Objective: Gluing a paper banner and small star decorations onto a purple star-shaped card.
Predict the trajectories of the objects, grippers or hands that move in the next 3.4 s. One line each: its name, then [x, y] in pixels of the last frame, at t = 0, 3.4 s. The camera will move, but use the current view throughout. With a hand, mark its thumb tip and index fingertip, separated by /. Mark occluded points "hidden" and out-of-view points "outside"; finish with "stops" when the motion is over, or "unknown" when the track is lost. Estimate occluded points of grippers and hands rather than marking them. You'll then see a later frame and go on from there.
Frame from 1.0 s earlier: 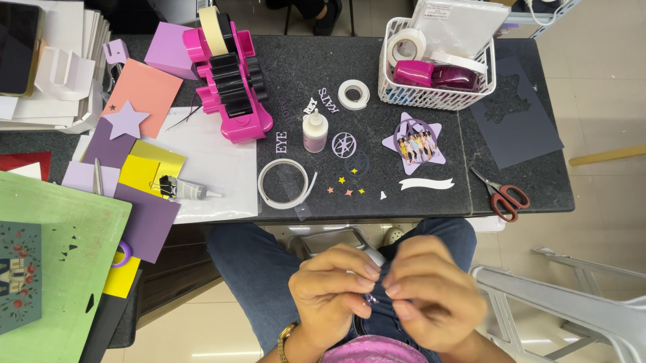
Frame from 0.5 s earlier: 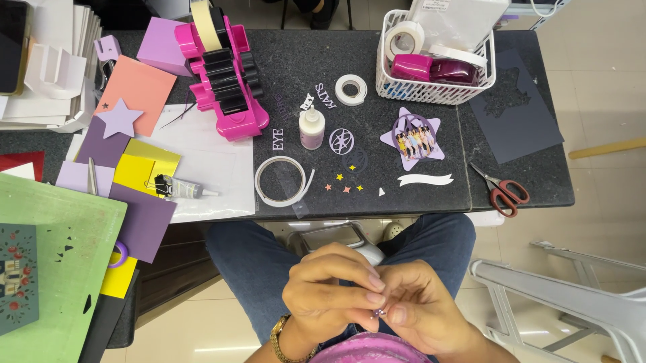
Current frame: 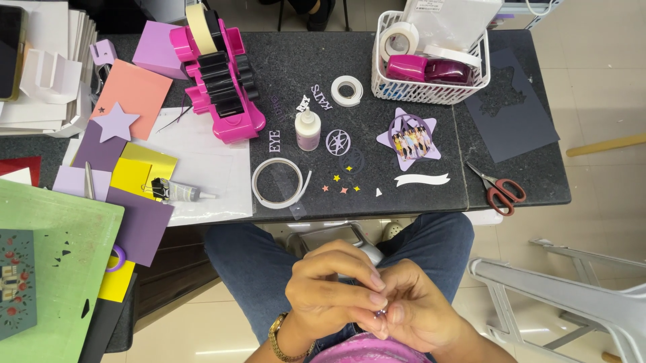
left hand: [376, 314]/[380, 303] [307, 271]/[302, 266]
right hand: [392, 313]/[375, 315] [426, 267]/[417, 255]

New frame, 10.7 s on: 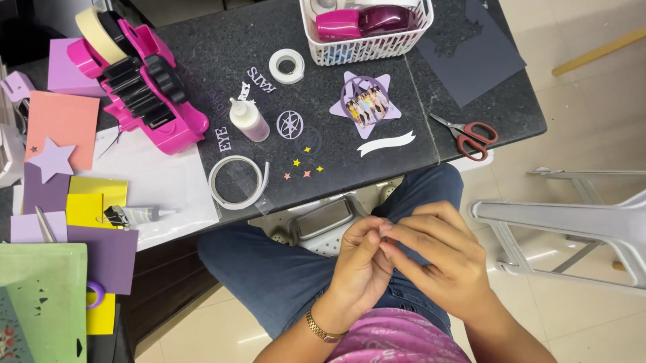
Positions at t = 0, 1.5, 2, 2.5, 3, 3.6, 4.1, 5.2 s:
tiny purple paper cutout: [384, 239] [387, 232] [393, 237] [394, 237] [393, 234] [394, 236] [394, 235] [376, 217]
small white paper triangle: hidden hidden hidden [394, 238] [393, 234] [394, 236] [394, 235] [376, 218]
left hand: [375, 234]/[380, 224] [381, 230]/[386, 217] [389, 235]/[390, 209] [388, 236]/[381, 204] [387, 238]/[380, 202] [389, 238]/[378, 202] [390, 238]/[378, 201] [375, 225]/[354, 192]
right hand: [384, 240]/[386, 228] [391, 235]/[389, 220] [394, 235]/[395, 224] [401, 237]/[398, 223] [394, 228]/[394, 226] [394, 231]/[394, 228] [393, 231]/[394, 228] [380, 224]/[379, 220]

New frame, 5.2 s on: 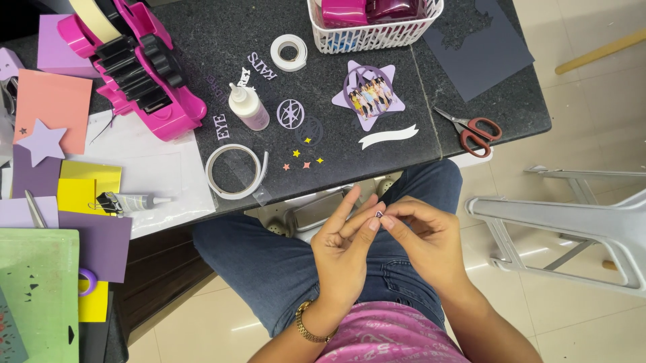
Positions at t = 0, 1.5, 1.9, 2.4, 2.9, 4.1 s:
tiny purple paper cutout: [378, 214] [382, 231] [380, 227] [361, 215] [340, 160] [337, 159]
small white paper triangle: [378, 215] [382, 231] [372, 223] [361, 215] [340, 160] [337, 159]
left hand: [378, 222]/[357, 187] [378, 226]/[376, 228] [376, 226]/[377, 222] [355, 226]/[354, 207] [294, 231]/[295, 227] [325, 220]/[324, 207]
right hand: [382, 220]/[382, 217] [383, 232]/[385, 238] [380, 231]/[381, 237] [366, 216]/[364, 217] [342, 161]/[343, 169] [340, 181]/[341, 161]

